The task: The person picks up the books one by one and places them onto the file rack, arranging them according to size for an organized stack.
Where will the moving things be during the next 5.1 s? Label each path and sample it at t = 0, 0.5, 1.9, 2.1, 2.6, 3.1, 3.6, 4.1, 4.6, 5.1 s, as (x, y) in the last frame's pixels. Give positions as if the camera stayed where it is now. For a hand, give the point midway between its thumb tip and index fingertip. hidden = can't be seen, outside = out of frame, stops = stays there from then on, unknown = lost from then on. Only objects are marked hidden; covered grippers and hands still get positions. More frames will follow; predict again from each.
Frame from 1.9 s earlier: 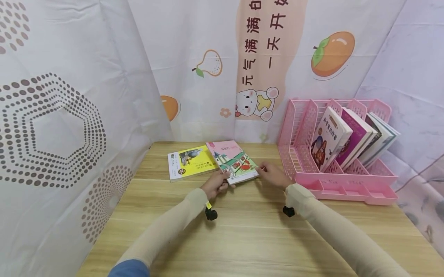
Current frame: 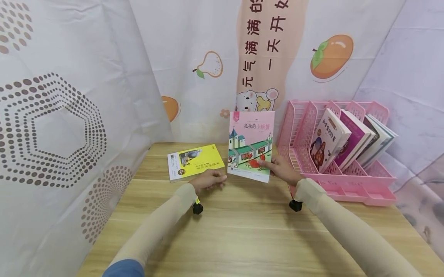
pink illustrated book: (250, 145) (268, 135) (320, 116) (328, 116) (347, 114) (363, 115) (364, 122) (338, 134) (332, 134) (329, 138)
left hand: (231, 181) (244, 181) (293, 182) (298, 184) (303, 186) (304, 182) (302, 180) stops
right hand: (267, 167) (278, 158) (317, 142) (324, 145) (344, 151) (350, 143) (355, 154) (346, 161) (337, 161) (335, 163)

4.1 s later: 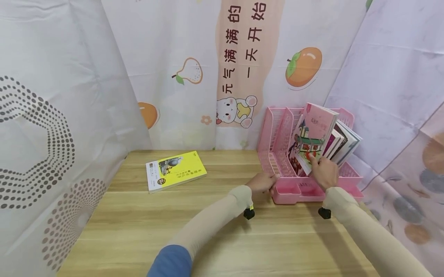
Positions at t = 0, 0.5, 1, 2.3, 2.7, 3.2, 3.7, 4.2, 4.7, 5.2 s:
left hand: (282, 183) (282, 182) (281, 182) (233, 161) (219, 163) (201, 163) (183, 168) (169, 180) (179, 189) (163, 183)
right hand: (320, 163) (313, 164) (311, 165) (279, 158) (262, 159) (247, 163) (232, 168) (228, 168) (229, 170) (236, 169)

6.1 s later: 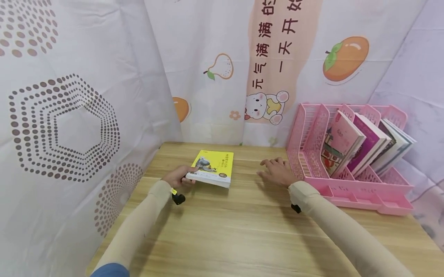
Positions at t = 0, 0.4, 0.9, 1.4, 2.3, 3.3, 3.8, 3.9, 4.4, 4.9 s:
yellow book: (212, 167) (215, 158) (221, 155) (230, 156) (251, 151) (275, 143) (290, 138) (293, 137) (311, 131) (331, 127)
left hand: (204, 172) (208, 166) (211, 162) (219, 164) (226, 168) (243, 171) (252, 173) (253, 174) (257, 176) (264, 177)
right hand: (264, 168) (263, 171) (261, 169) (251, 165) (260, 160) (281, 154) (296, 152) (298, 152) (312, 146) (331, 145)

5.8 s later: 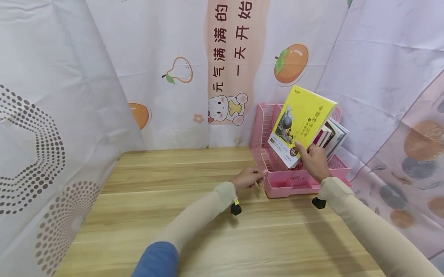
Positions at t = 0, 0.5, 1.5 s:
yellow book: (301, 126) (297, 128) (280, 133)
right hand: (300, 142) (298, 146) (287, 154)

